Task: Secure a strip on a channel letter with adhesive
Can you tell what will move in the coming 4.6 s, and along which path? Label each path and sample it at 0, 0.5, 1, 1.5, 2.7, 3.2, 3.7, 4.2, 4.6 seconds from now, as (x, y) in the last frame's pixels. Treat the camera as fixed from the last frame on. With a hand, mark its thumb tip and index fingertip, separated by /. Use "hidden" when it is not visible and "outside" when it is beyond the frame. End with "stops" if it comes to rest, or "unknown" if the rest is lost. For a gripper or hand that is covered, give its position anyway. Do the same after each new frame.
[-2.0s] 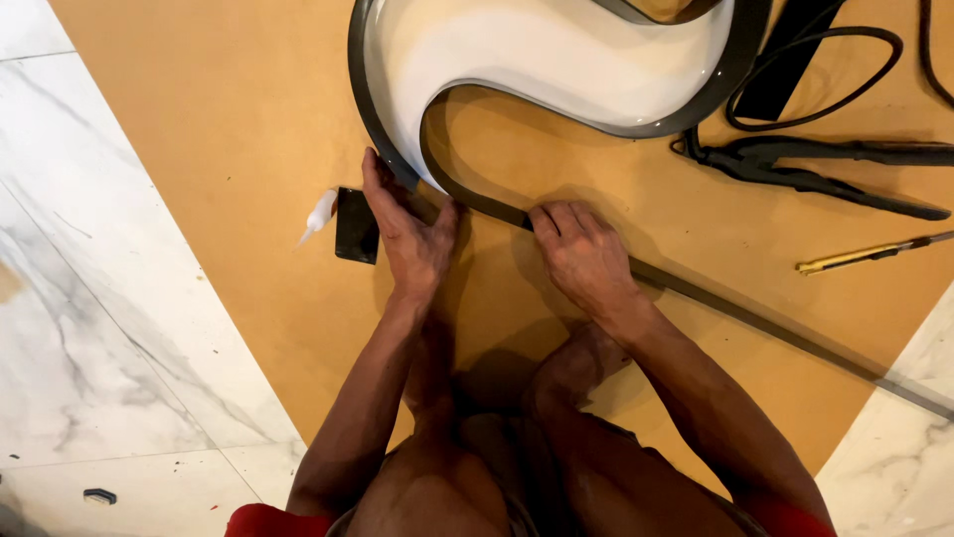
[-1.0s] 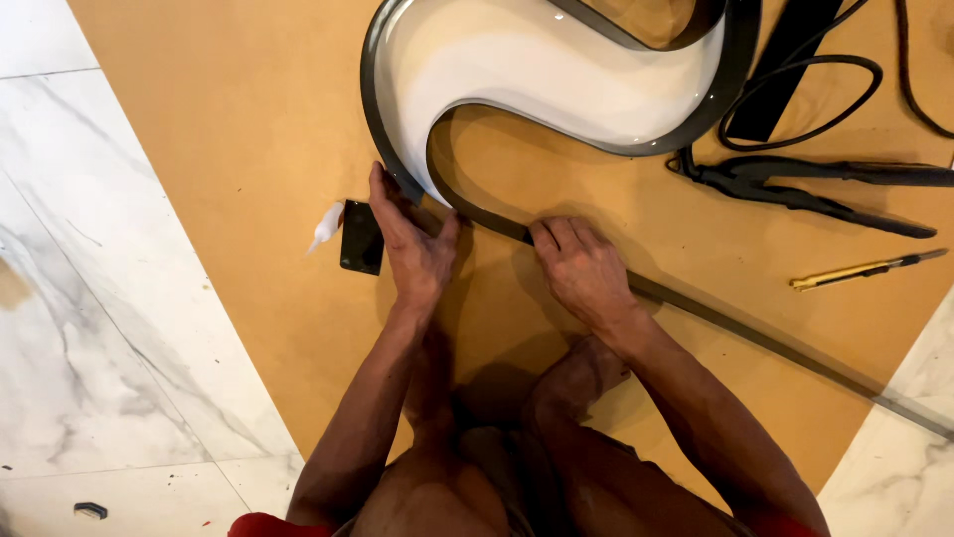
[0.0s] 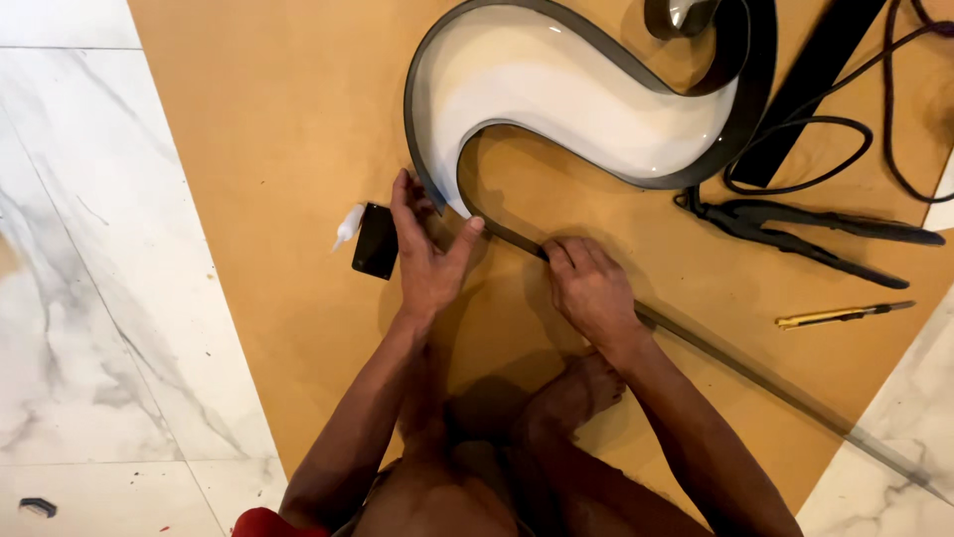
left hand: (483, 221)/(400, 173) (507, 242)/(404, 174) (447, 224)/(401, 195) (502, 279)/(431, 214) (521, 306)/(460, 238) (521, 301)/(463, 234) (517, 300)/(469, 236) (520, 306)/(482, 243) (524, 308)/(492, 242)

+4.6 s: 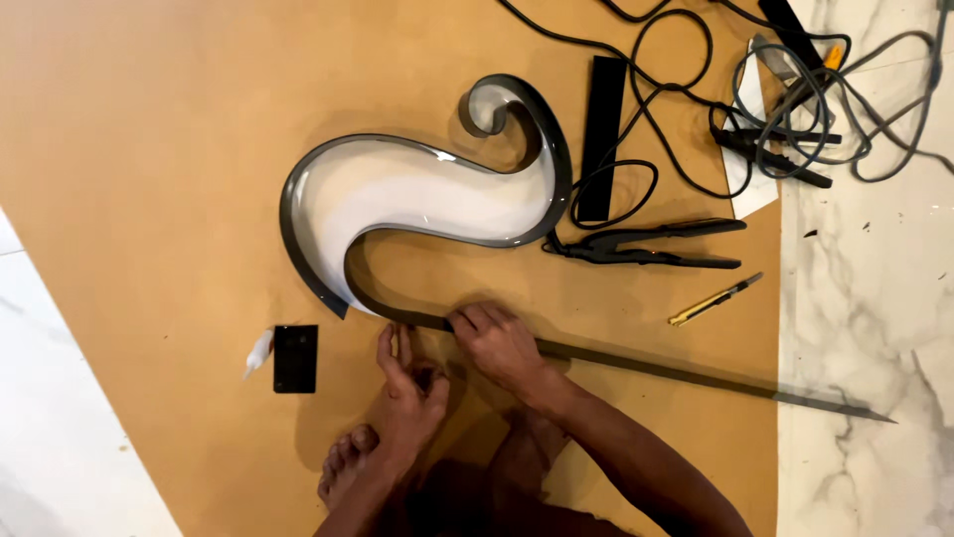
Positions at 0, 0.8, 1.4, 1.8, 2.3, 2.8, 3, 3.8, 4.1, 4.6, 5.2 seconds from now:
left hand: (438, 378)/(392, 328) (423, 380)/(406, 323) (388, 387)/(401, 323) (389, 387)/(397, 319) (388, 387)/(400, 324) (392, 377)/(416, 329) (410, 386)/(407, 329) (408, 384)/(400, 322) stops

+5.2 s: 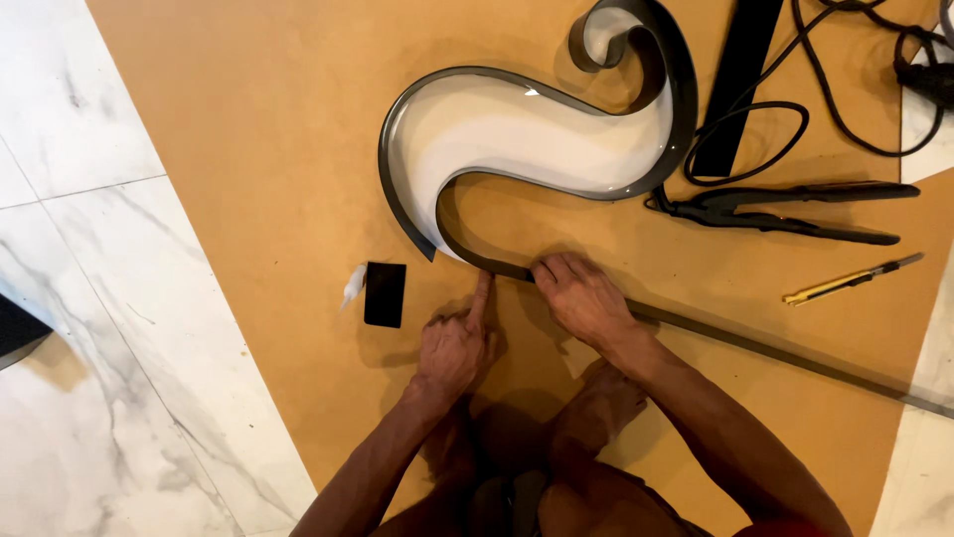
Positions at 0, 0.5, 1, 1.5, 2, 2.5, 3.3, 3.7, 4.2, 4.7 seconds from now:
left hand: (489, 333)/(484, 269) (490, 336)/(483, 268) (489, 337)/(485, 271) (490, 335)/(484, 268) (489, 335)/(484, 268) (483, 275)/(479, 262) (472, 268)/(487, 232) (446, 261)/(469, 227) (479, 259)/(526, 222) (505, 307)/(534, 226)

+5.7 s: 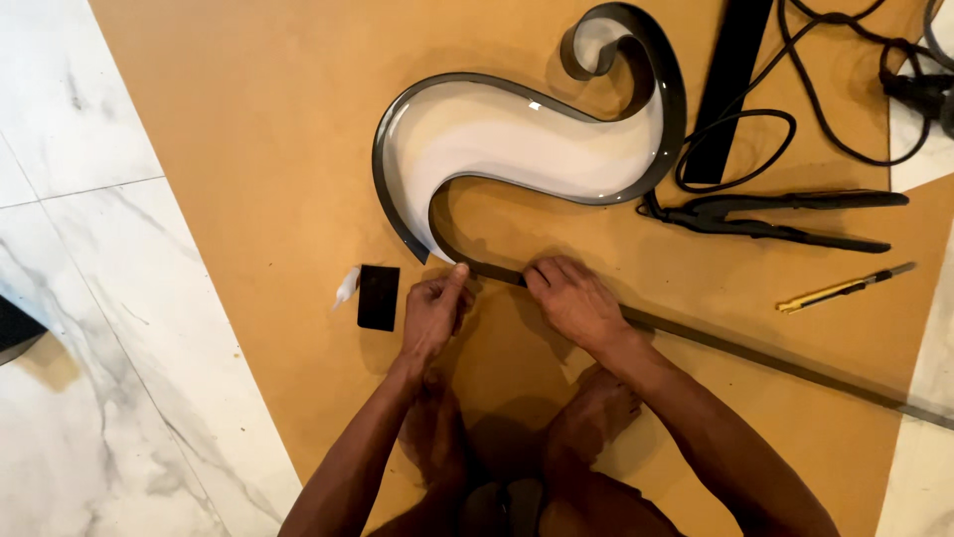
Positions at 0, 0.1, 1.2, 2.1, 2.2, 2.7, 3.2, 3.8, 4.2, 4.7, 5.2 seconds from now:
left hand: (467, 265)/(471, 307) (464, 262)/(471, 305) (451, 253)/(465, 292) (452, 255)/(463, 291) (457, 259)/(462, 293) (462, 261)/(465, 294) (453, 253)/(463, 288) (474, 272)/(468, 295) (482, 275)/(470, 293) (463, 265)/(467, 296) (458, 259)/(465, 298)

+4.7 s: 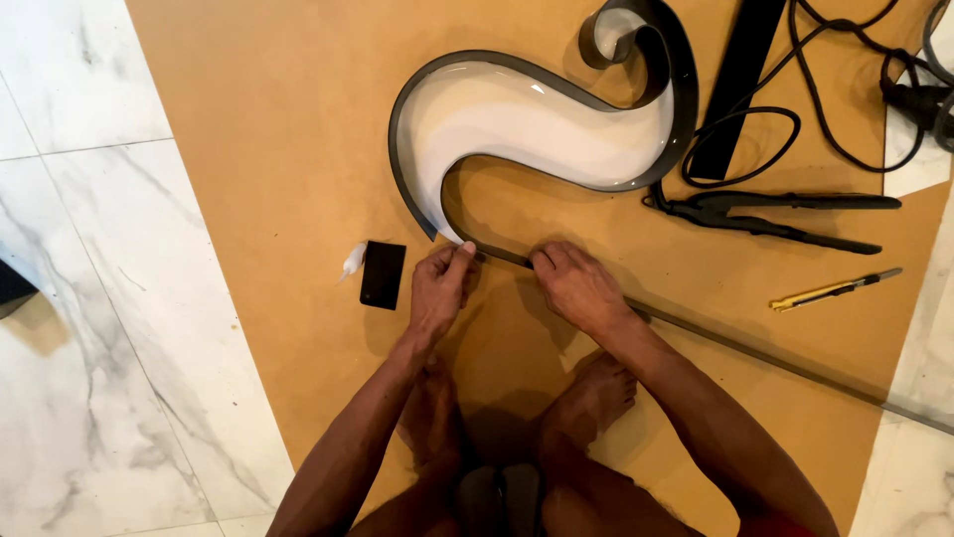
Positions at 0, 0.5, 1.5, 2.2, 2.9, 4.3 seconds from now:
left hand: (473, 243)/(475, 275) (470, 236)/(474, 276) (494, 361)/(476, 360) (492, 429)/(471, 416) (494, 425)/(473, 414) (505, 423)/(485, 397)

